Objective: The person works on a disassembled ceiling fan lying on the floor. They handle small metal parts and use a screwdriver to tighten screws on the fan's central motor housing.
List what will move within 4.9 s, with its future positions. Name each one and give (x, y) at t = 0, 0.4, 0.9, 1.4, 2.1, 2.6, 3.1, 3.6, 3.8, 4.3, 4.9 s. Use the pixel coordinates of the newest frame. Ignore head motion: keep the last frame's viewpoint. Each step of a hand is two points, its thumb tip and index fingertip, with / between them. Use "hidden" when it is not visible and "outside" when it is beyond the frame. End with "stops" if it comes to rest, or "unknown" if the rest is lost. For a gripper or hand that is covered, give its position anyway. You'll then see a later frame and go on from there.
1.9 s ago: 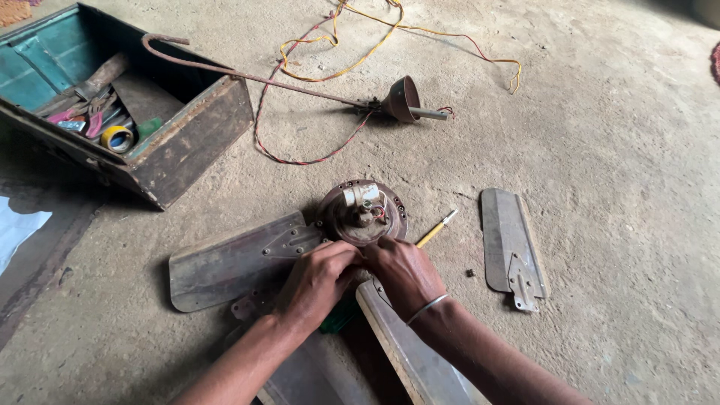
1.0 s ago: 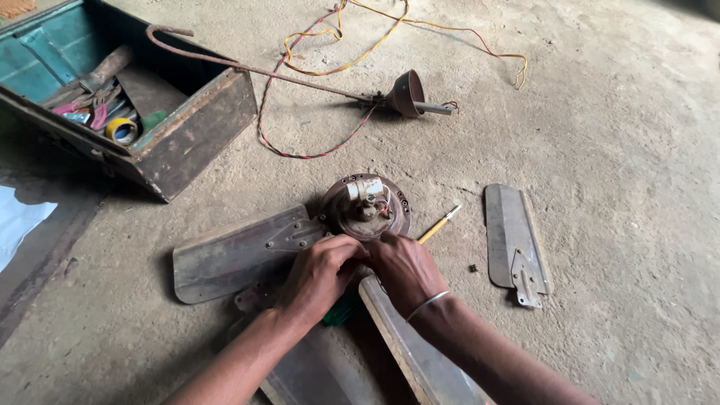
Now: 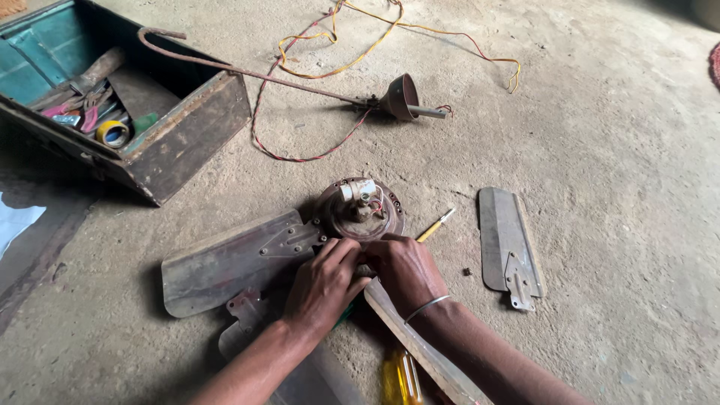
grey metal fan blade: (416, 348) (419, 341) (414, 326) (406, 323) (406, 323) (403, 326) (408, 339) (410, 343) (414, 349) stops

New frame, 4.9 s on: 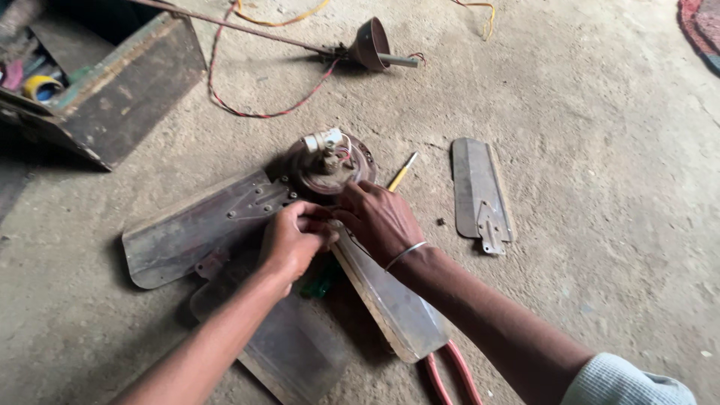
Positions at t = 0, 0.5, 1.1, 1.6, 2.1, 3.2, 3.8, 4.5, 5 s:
green-handled screwdriver with yellow shaft: (396, 181) (396, 181) (396, 181) (396, 181) (396, 181) (396, 181) (380, 199) (389, 203) (419, 192)
grey metal fan blade: (389, 298) (390, 296) (391, 297) (391, 297) (392, 300) (388, 296) (387, 275) (393, 270) (397, 272)
right hand: (338, 213)/(350, 206) (340, 214)/(345, 205) (342, 214)/(352, 208) (345, 214)/(348, 206) (341, 213)/(350, 205) (346, 218)/(345, 205) (380, 204)/(390, 207) (392, 193)/(396, 207) (428, 176)/(426, 188)

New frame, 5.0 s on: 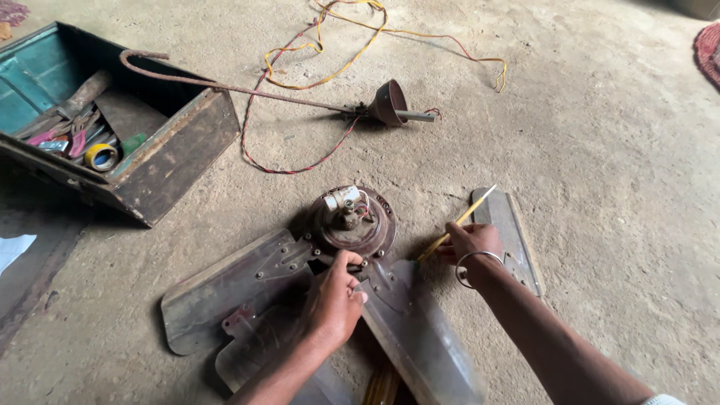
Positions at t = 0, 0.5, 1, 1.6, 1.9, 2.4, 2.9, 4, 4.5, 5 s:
green-handled screwdriver with yellow shaft: (441, 240) (498, 195) (419, 229) (426, 215) (397, 187) (391, 168) (392, 166) (387, 179) (389, 190) (385, 194)
grey metal fan blade: (417, 337) (407, 344) (395, 379) stops
left hand: (364, 293)/(358, 261) (356, 294)/(354, 264) (401, 266)/(395, 211) (445, 224)/(434, 200) (408, 182)/(407, 171) (403, 234)/(396, 230) (368, 259)/(363, 259) (365, 265)/(364, 254) (367, 267)/(366, 251) (363, 269)/(359, 255)
right hand: (449, 225)/(448, 236) (510, 175)/(515, 183) (427, 198)/(430, 184) (427, 209)/(410, 226) (438, 186)/(418, 168) (400, 134)/(415, 105) (394, 138)/(405, 110) (386, 146)/(401, 99) (388, 119)/(396, 85) (400, 127)/(389, 82)

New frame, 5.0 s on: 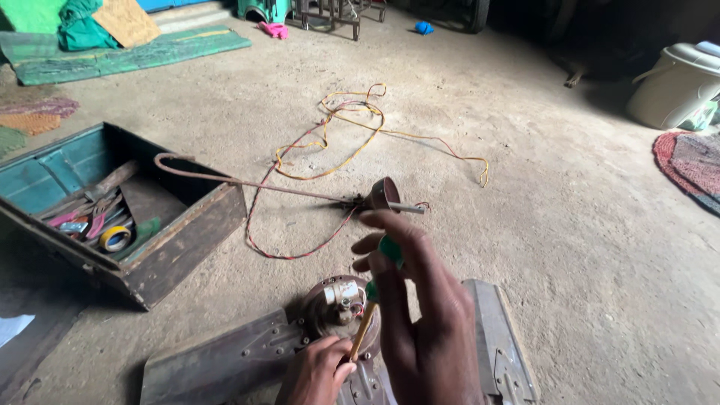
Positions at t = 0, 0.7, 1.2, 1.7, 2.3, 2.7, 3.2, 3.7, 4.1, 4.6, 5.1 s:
green-handled screwdriver with yellow shaft: (371, 303) (367, 301) (361, 302) (365, 287) (363, 288) (352, 289) (363, 285) (366, 286) (368, 291) (363, 295) (364, 302)
right hand: (378, 259)/(370, 219) (361, 266)/(365, 219) (346, 271)/(365, 225) (358, 248)/(386, 229) (336, 267)/(359, 234) (323, 281)/(336, 244) (336, 269)/(362, 236) (343, 267)/(386, 240) (345, 268)/(387, 247) (342, 270)/(371, 259) (329, 278)/(359, 258)

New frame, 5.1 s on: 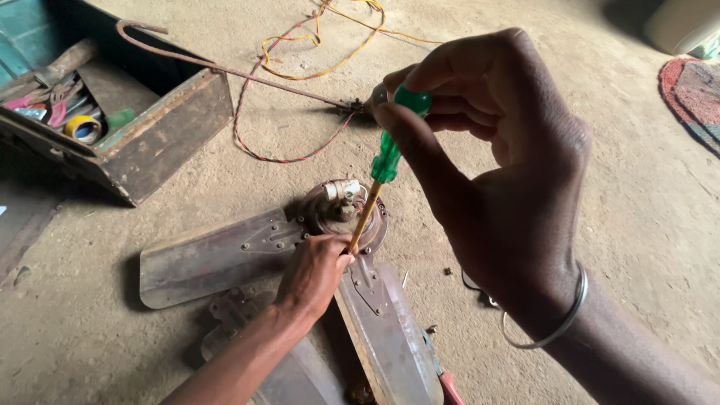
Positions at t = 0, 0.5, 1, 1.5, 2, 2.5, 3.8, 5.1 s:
green-handled screwdriver with yellow shaft: (378, 182) (379, 182) (380, 186) (377, 167) (377, 161) (384, 168) (384, 179) (380, 188)
left hand: (352, 260)/(353, 251) (353, 258)/(350, 251) (393, 206)/(362, 167) (404, 161)/(388, 132) (396, 159)/(391, 122) (402, 165)/(385, 115) (419, 154)/(413, 126) (344, 248)/(350, 242)
right hand: (378, 107)/(420, 79) (392, 123)/(423, 97) (390, 119)/(420, 94) (388, 127)/(424, 100) (385, 123)/(413, 100) (380, 135)/(412, 113) (371, 144)/(424, 120) (372, 161)/(398, 86)

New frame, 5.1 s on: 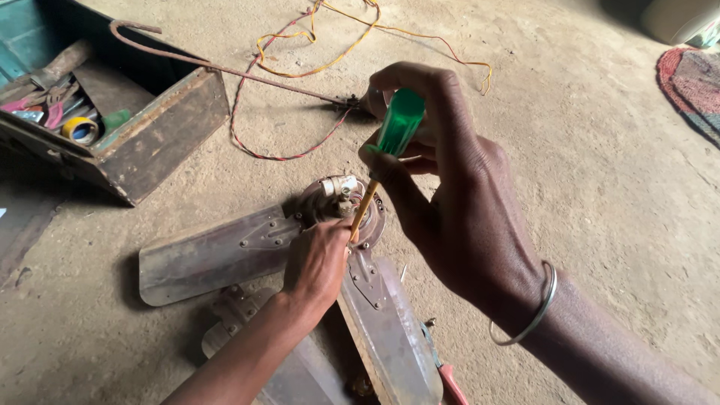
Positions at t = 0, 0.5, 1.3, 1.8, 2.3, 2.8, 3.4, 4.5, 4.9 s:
green-handled screwdriver with yellow shaft: (375, 180) (373, 175) (377, 175) (376, 181) (378, 177) (376, 169) (382, 155) (381, 147) (379, 157)
left hand: (342, 242)/(348, 235) (351, 248)/(353, 240) (350, 250)/(353, 236) (350, 250)/(355, 240) (362, 245)/(353, 240) (390, 170)/(381, 155) (398, 150)/(388, 127) (403, 135)/(385, 105) (400, 153)/(385, 137)
right hand: (361, 149)/(384, 74) (359, 149)/(382, 65) (365, 146)/(394, 77) (373, 128)/(391, 86) (394, 124)/(390, 67) (387, 127)/(388, 63) (386, 120)/(390, 63) (388, 123)/(377, 57) (393, 127)/(388, 59)

